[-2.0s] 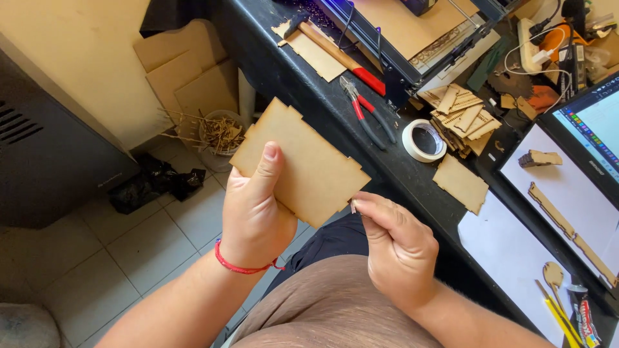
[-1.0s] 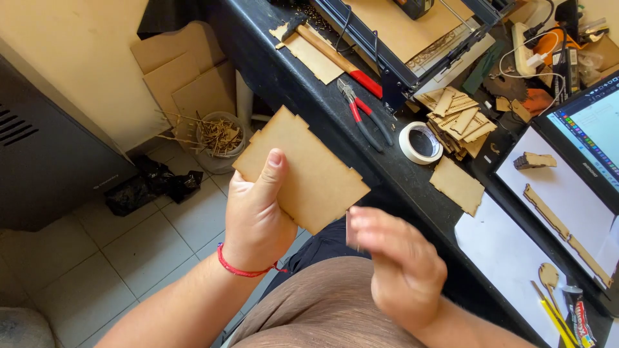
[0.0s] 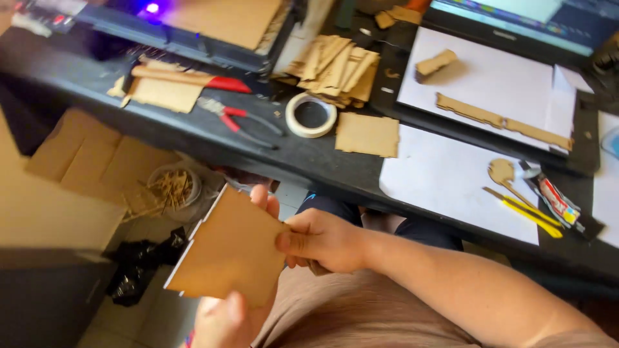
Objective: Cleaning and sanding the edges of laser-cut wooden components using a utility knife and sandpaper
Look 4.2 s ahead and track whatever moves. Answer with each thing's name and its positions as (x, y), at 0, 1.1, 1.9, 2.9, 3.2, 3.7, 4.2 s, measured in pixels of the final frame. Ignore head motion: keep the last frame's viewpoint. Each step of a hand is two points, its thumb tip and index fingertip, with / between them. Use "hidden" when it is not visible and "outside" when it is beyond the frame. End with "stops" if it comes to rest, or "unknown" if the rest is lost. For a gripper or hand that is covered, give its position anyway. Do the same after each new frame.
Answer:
rectangular tabbed wooden panel: (230, 246) (374, 157) (369, 124) stops
reddish-brown sandpaper piece: (317, 266) (435, 189) (490, 204) (371, 179) hidden hidden hidden
narrow wooden strip with eyelet: (312, 60) (312, 60) hidden (350, 170) (342, 157) (355, 161) (352, 159)
left hand: (241, 297)/(252, 232) (350, 133)/(345, 121) (321, 53)/(305, 54) (355, 170)/(352, 155) (333, 148)/(337, 162) (325, 146)/(337, 153) (317, 148)/(311, 156)
right hand: (281, 238)/(296, 262) (413, 167)/(412, 174) (478, 158)/(449, 178) (354, 152)/(357, 170) (355, 157)/(343, 127) (361, 157)/(371, 158) (362, 154)/(368, 145)

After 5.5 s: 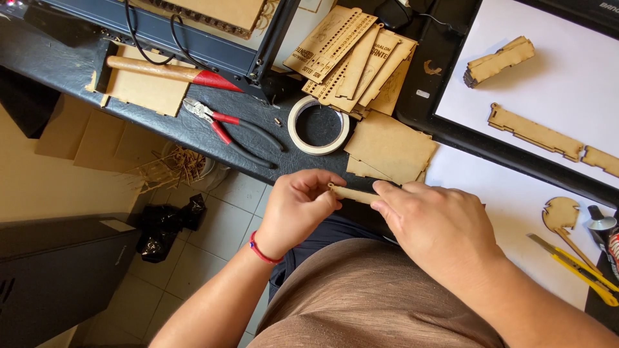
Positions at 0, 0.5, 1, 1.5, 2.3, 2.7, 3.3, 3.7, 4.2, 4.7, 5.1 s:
reddish-brown sandpaper piece: hidden hidden (435, 286) (426, 253) (477, 263) (517, 294) (483, 298) (490, 320) (378, 248) (248, 327) outside
narrow wooden strip with eyelet: (368, 197) (374, 218) (386, 270) (378, 207) (388, 190) (442, 212) (411, 221) (426, 225) (270, 250) (220, 340) outside
left hand: (330, 195)/(345, 187) (344, 222)/(348, 220) (345, 279)/(354, 274) (339, 191)/(336, 198) (320, 193)/(323, 180) (296, 148)/(300, 150) (376, 212)/(384, 179) (392, 217)/(387, 183) (279, 256)/(259, 258) (224, 345)/outside outside
right hand: (377, 205)/(383, 188) (389, 223)/(391, 202) (397, 269)/(384, 248) (399, 221)/(397, 208) (432, 209)/(436, 229) (488, 241)/(492, 268) (456, 259)/(454, 272) (462, 271)/(454, 288) (396, 252)/(362, 202) (255, 326)/(240, 306) outside/(229, 335)

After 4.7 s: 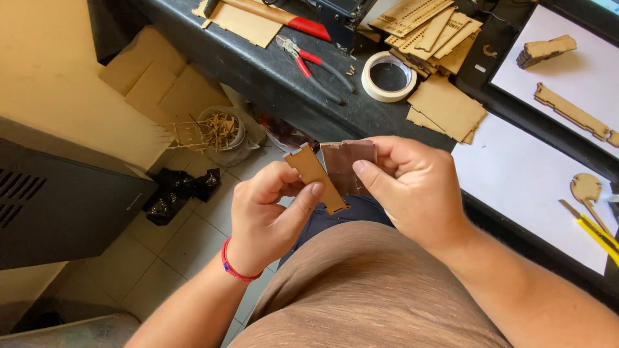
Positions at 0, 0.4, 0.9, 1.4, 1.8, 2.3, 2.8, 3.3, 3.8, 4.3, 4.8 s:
reddish-brown sandpaper piece: (348, 167) (343, 185) (336, 184) (299, 160) (304, 177) (309, 196) (329, 167) (324, 175) (324, 203) (318, 191) (299, 206)
narrow wooden strip with eyelet: (317, 179) (318, 192) (322, 186) (306, 177) (283, 168) (267, 159) (270, 168) (279, 182) (291, 194) (286, 174) (299, 208)
left hand: (320, 184)/(301, 192) (317, 194)/(305, 200) (317, 185)/(302, 192) (302, 179)/(306, 183) (277, 166)/(276, 172) (258, 157)/(251, 166) (269, 165)/(261, 174) (285, 182)/(280, 175) (297, 197)/(295, 190) (270, 158)/(274, 167) (315, 210)/(330, 214)
right hand: (356, 164)/(345, 148) (352, 180)/(331, 170) (339, 193)/(331, 180) (323, 184)/(313, 163) (314, 179)/(296, 172) (316, 189)/(300, 185) (336, 144)/(321, 135) (319, 175)/(303, 157) (319, 176)/(299, 169) (334, 190)/(316, 178) (298, 202)/(285, 194)

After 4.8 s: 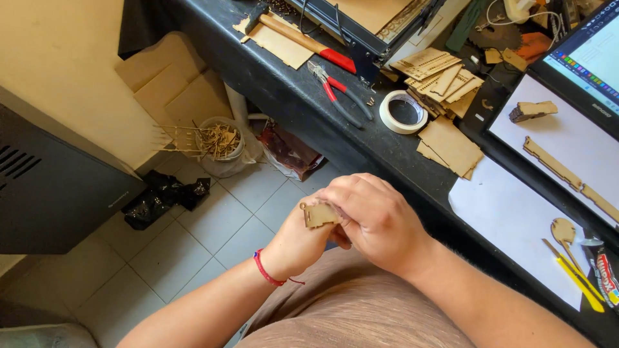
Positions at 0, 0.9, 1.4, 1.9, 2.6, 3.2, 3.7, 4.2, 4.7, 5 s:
reddish-brown sandpaper piece: (334, 208) (363, 190) (356, 238) (372, 242) (385, 222) (382, 238) (389, 213) (388, 210) (380, 203) (382, 216)
narrow wooden strip with eyelet: (320, 215) (326, 214) (328, 223) (340, 235) (344, 247) (342, 247) (353, 229) (351, 221) (345, 220) (345, 221)
left hand: (336, 219)/(349, 224) (315, 189)/(317, 214) (331, 188)/(307, 216) (339, 199)/(320, 227) (349, 216)/(325, 238) (354, 225)/(333, 238) (346, 247)/(346, 238) (337, 242)/(336, 235) (333, 240)/(332, 233) (341, 238)/(329, 240)
right hand: (333, 204)/(321, 195) (358, 190)/(347, 169) (361, 270)/(354, 262) (360, 227)/(353, 209) (378, 215)/(366, 200) (374, 221)/(362, 213) (383, 196)/(372, 186) (383, 188)/(374, 178) (383, 177)/(371, 168) (381, 201)/(368, 185)

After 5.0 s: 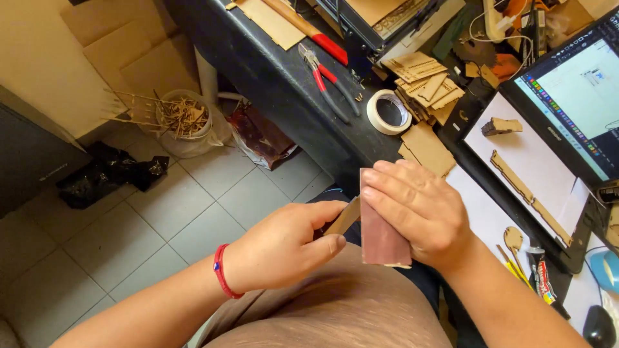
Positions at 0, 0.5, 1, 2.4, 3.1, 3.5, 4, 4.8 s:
reddish-brown sandpaper piece: (384, 220) (385, 219) (368, 220) (361, 225) (382, 226) (372, 237) (367, 250) (370, 254)
narrow wooden strip with eyelet: (340, 221) (334, 199) (331, 200) (330, 219) (339, 201) (340, 207) (343, 204) (337, 211)
left hand: (334, 239)/(322, 240) (328, 210)/(342, 204) (332, 209)/(348, 201) (330, 234)/(364, 199) (334, 216)/(329, 149) (337, 220)/(341, 158) (338, 234)/(351, 165) (321, 232)/(345, 172)
right hand: (384, 205)/(371, 187) (382, 204)/(378, 185) (369, 219)/(351, 201) (360, 215)/(349, 202) (378, 215)/(371, 202) (364, 230)/(357, 219) (367, 235)/(356, 221) (373, 239)/(355, 224)

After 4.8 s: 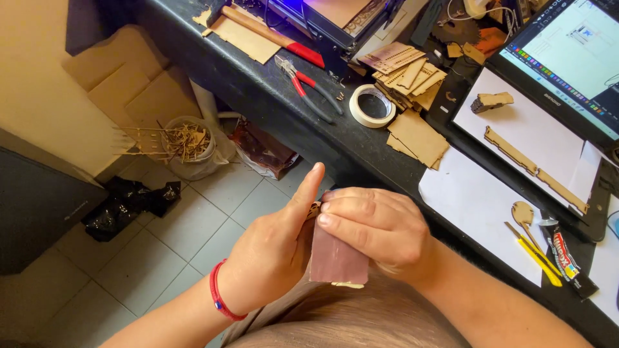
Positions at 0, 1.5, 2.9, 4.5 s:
reddish-brown sandpaper piece: (340, 246) (507, 216) outside (555, 299)
narrow wooden strip with eyelet: (315, 210) (451, 164) (593, 208) (557, 192)
perforated engraved wooden panel: (392, 58) (392, 58) (392, 58) (404, 48)
left hand: (304, 232)/(317, 172) (502, 194)/(494, 168) (493, 178)/(478, 185) (394, 62)/(381, 60)
right hand: (340, 231)/(324, 219) (516, 205)/(485, 208) outside/(607, 236) (553, 276)/(547, 279)

